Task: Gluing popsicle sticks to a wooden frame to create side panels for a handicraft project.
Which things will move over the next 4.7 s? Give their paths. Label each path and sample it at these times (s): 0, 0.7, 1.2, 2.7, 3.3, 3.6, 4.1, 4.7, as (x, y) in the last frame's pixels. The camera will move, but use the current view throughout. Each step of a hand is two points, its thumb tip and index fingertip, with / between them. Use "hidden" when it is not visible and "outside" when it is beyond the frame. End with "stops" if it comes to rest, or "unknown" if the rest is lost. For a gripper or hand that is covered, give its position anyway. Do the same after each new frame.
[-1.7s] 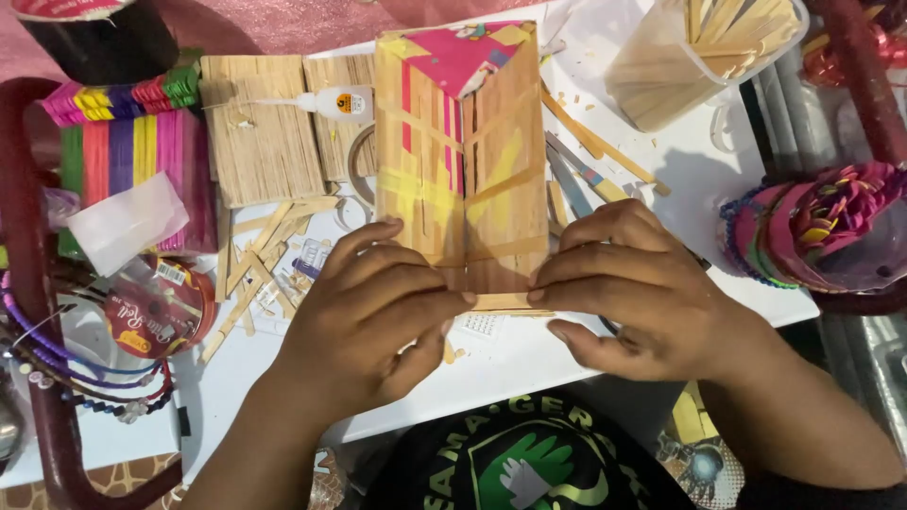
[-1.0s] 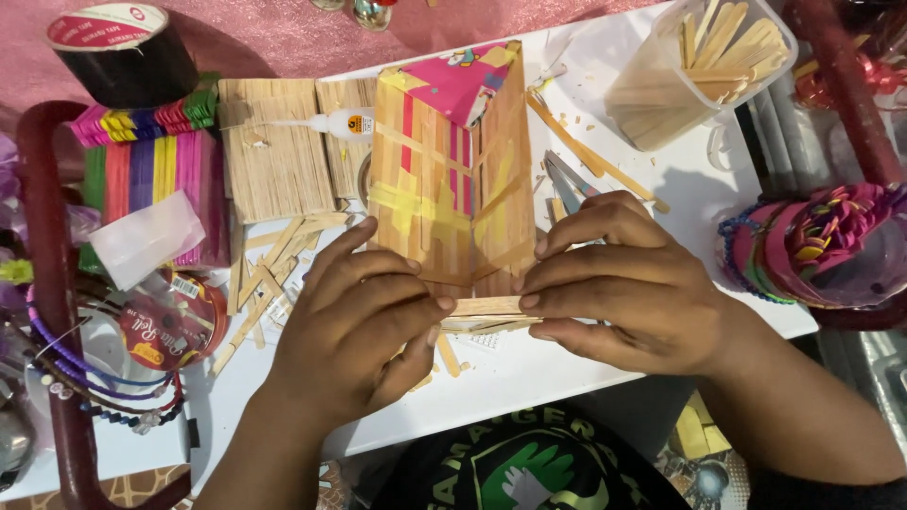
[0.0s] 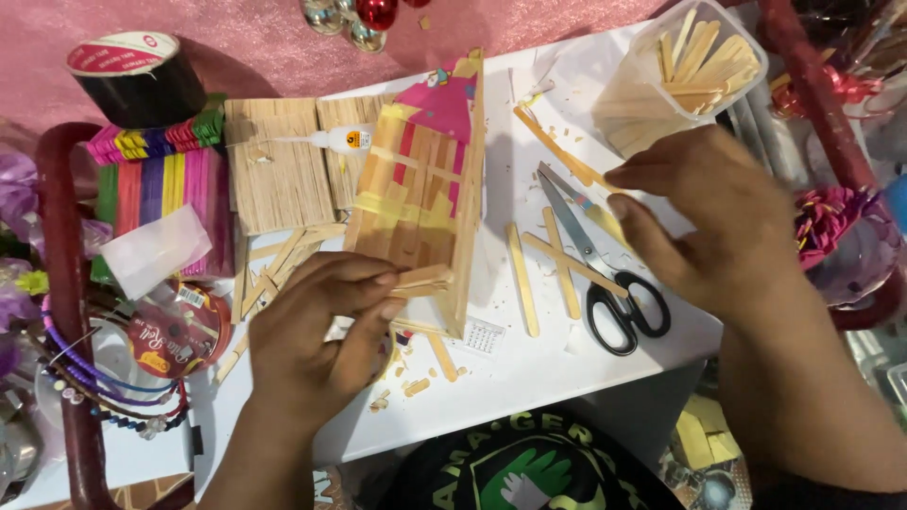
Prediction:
triangular popsicle-stick frame with pink end: (422, 201) (399, 368) (394, 359) (480, 169) (484, 178) stops
white glue bottle with long nozzle: (344, 139) (344, 139) (344, 143) (731, 105) (756, 249) (762, 305) (769, 353) (775, 341)
small stack of plain popsicle sticks: (408, 282) outside (269, 451) (518, 300) (531, 299) stops
left hand: (395, 298)/(382, 292) outside/(225, 486) (255, 459)/(244, 440) (500, 303)/(503, 297) (510, 298)/(511, 304) (506, 297)/(513, 304) (509, 296)/(515, 305) (514, 298)/(511, 309)
right hand: (618, 196)/(619, 183) (447, 121)/(436, 119) (359, 160)/(364, 135) (774, 102)/(716, 108) (791, 264)/(748, 247) (799, 332)/(759, 288) (784, 379)/(749, 330) (796, 371)/(760, 317)

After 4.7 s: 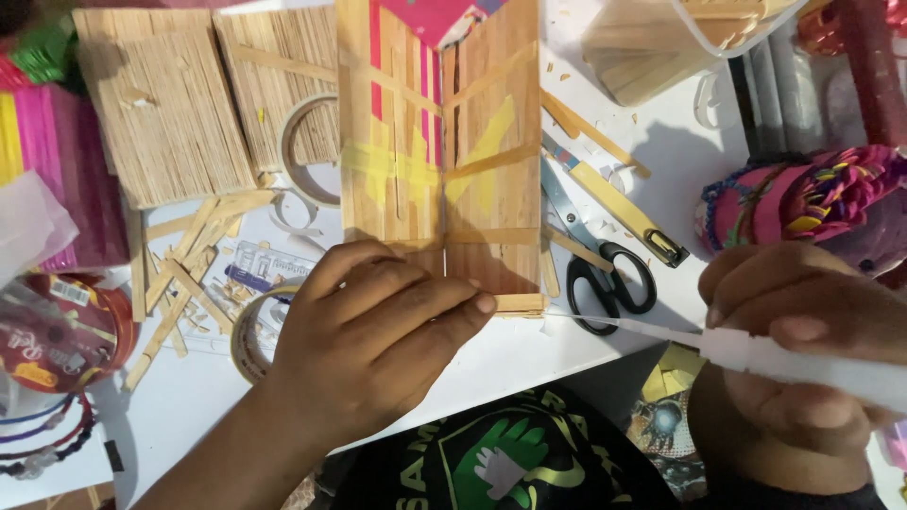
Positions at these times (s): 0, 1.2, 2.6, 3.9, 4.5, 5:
triangular popsicle-stick frame with pink end: (441, 147) (488, 233) (508, 265) stops
white glue bottle with long nozzle: (811, 368) outside (901, 357) (866, 356) outside outside
small stack of plain popsicle sticks: (502, 303) (363, 278) (379, 271) (383, 276) (396, 284) (406, 295)
left hand: (485, 301)/(482, 315) (346, 307)/(345, 272) (368, 300)/(372, 264) (374, 306)/(379, 269) (383, 311)/(391, 275) (391, 323)/(399, 288)
right hand: (827, 399)/(786, 329) outside/(898, 243) (889, 397)/(866, 281) (845, 381)/(811, 279) (880, 442)/(844, 321) outside

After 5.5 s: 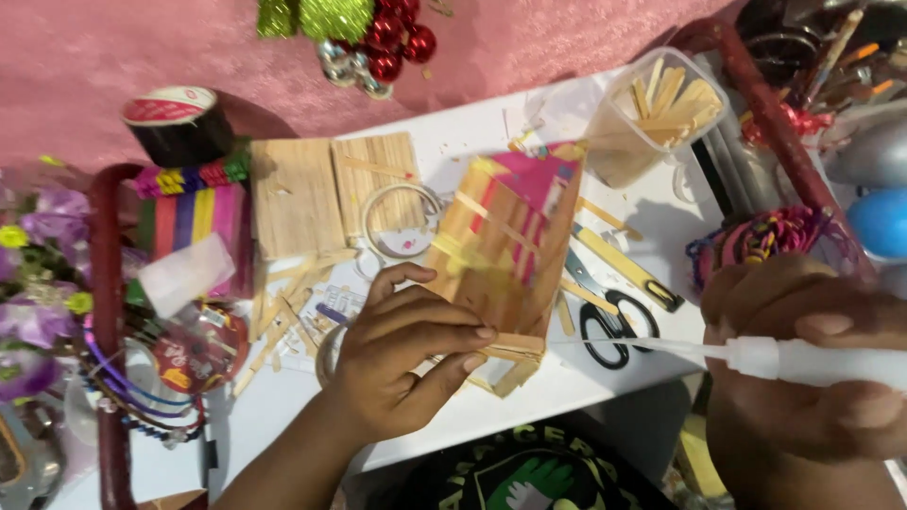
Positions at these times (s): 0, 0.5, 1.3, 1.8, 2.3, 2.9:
triangular popsicle-stick frame with pink end: (503, 258) (519, 258) (519, 257) (518, 260) (511, 258) (506, 296)
white glue bottle with long nozzle: (822, 363) (814, 433) (801, 453) (792, 451) (827, 414) (753, 262)
small stack of plain popsicle sticks: (503, 343) (543, 375) (544, 375) (544, 377) (531, 369) (399, 320)
left hand: (481, 351)/(487, 342) (509, 368)/(526, 371) (509, 370)/(531, 369) (511, 370)/(531, 372) (501, 364)/(513, 367) (391, 332)/(393, 312)
right hand: (865, 394)/(810, 330) (841, 461)/(791, 401) (799, 483)/(767, 419) (764, 464)/(748, 417) (867, 450)/(808, 386) (768, 281)/(711, 238)

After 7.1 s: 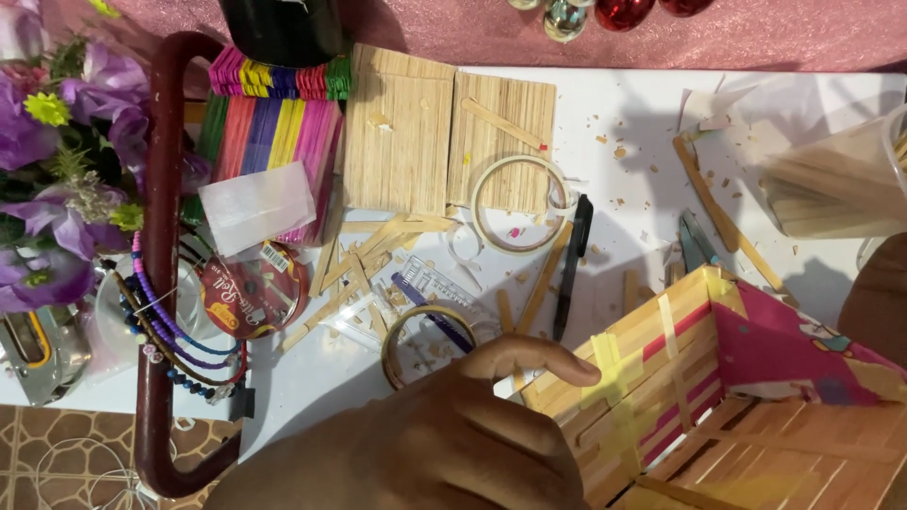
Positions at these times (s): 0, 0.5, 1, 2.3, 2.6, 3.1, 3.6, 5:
triangular popsicle-stick frame with pink end: (709, 418) (707, 414) (711, 369) (665, 301) (661, 305) (676, 326) (651, 324) (669, 321)
white glue bottle with long nozzle: hidden hidden hidden outside outside outside (855, 238) (888, 231)
small stack of plain popsicle sticks: hidden hidden outside (668, 456) (675, 459) (646, 479) (644, 480) (548, 424)
left hand: outside outside outside (644, 453)/(660, 448) (644, 449)/(664, 447) (609, 473)/(633, 457) (595, 474)/(627, 470) (521, 444)/(489, 275)

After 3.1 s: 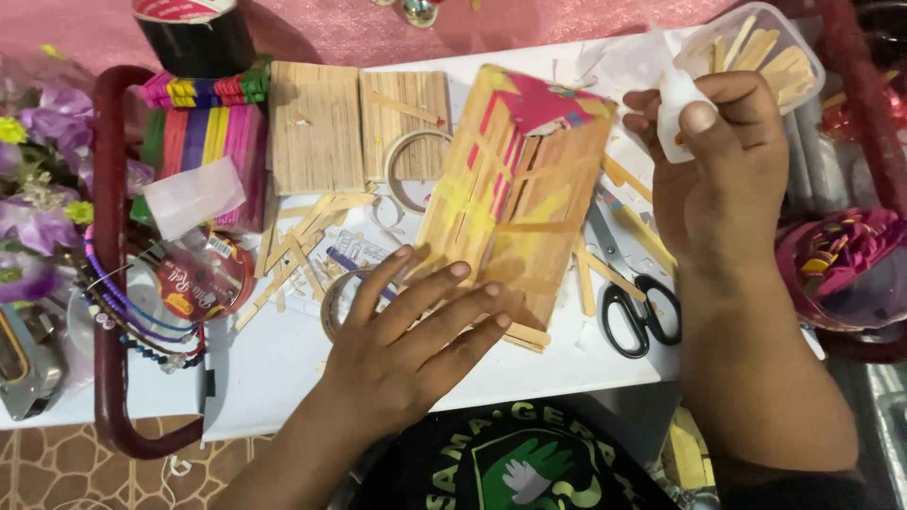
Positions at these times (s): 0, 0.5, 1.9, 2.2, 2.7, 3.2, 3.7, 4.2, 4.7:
triangular popsicle-stick frame with pink end: (513, 203) (502, 211) (497, 193) (512, 156) (518, 132) (497, 201) (499, 196) (528, 315) (540, 324)
white glue bottle with long nozzle: (682, 113) (649, 120) (668, 108) (710, 101) (718, 106) (744, 106) (734, 127) (693, 138) (621, 167)
small stack of plain popsicle sticks: (513, 333) (518, 341) (423, 298) (379, 268) hidden hidden hidden (421, 268) (426, 261)
left hand: (481, 332)/(503, 319) (479, 344)/(504, 336) (376, 288)/(374, 197) (377, 249)/(333, 144) (430, 286)/(422, 218) (450, 327)/(469, 240) (427, 304)/(446, 222) (444, 231)/(473, 197) (448, 249)/(467, 192)
right hand: (688, 106)/(696, 103) (658, 111)/(663, 104) (685, 92)/(683, 111) (729, 87)/(729, 116) (737, 87)/(731, 86) (767, 88)/(771, 99) (759, 118)/(764, 100) (708, 142)/(720, 118) (627, 168)/(631, 150)

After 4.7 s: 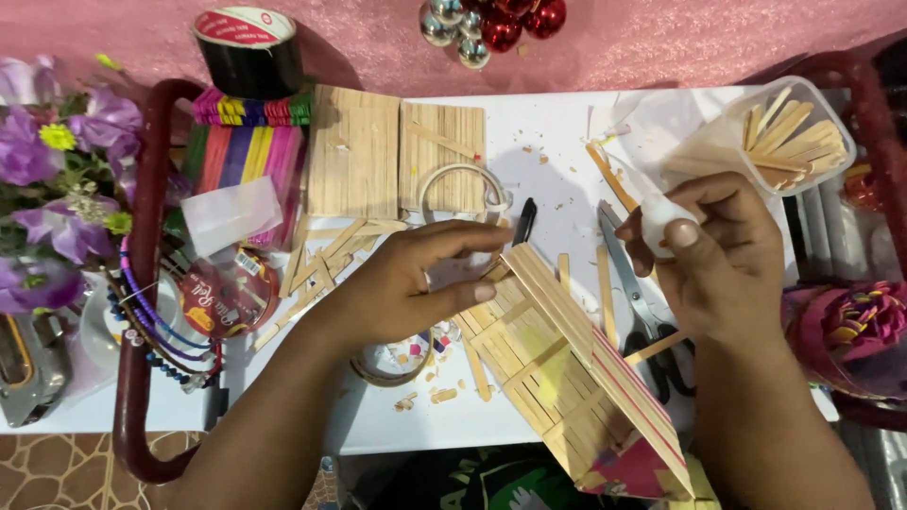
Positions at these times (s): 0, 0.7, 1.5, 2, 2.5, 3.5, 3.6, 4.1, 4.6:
triangular popsicle-stick frame with pink end: (578, 375) (566, 336) (570, 359) (569, 361) (571, 352) (582, 353) stops
white glue bottle with long nozzle: (666, 227) (738, 223) (754, 228) (738, 233) (793, 261) (803, 310) (804, 310) (800, 308) (794, 307)
small stack of plain popsicle sticks: (476, 308) (481, 298) (498, 302) (508, 320) (505, 304) (511, 292) stops
left hand: (489, 292)/(510, 237) (509, 303)/(512, 269) (519, 319)/(521, 276) (532, 320)/(525, 300) (511, 305)/(532, 284) (512, 296)/(532, 275) stops
right hand: (673, 229)/(676, 211) (738, 236)/(721, 214) (771, 238)/(723, 223) (749, 248)/(713, 228) (803, 284)/(767, 244) (778, 333)/(774, 278) (782, 333)/(760, 280) (770, 322)/(754, 280) (762, 320)/(753, 278)

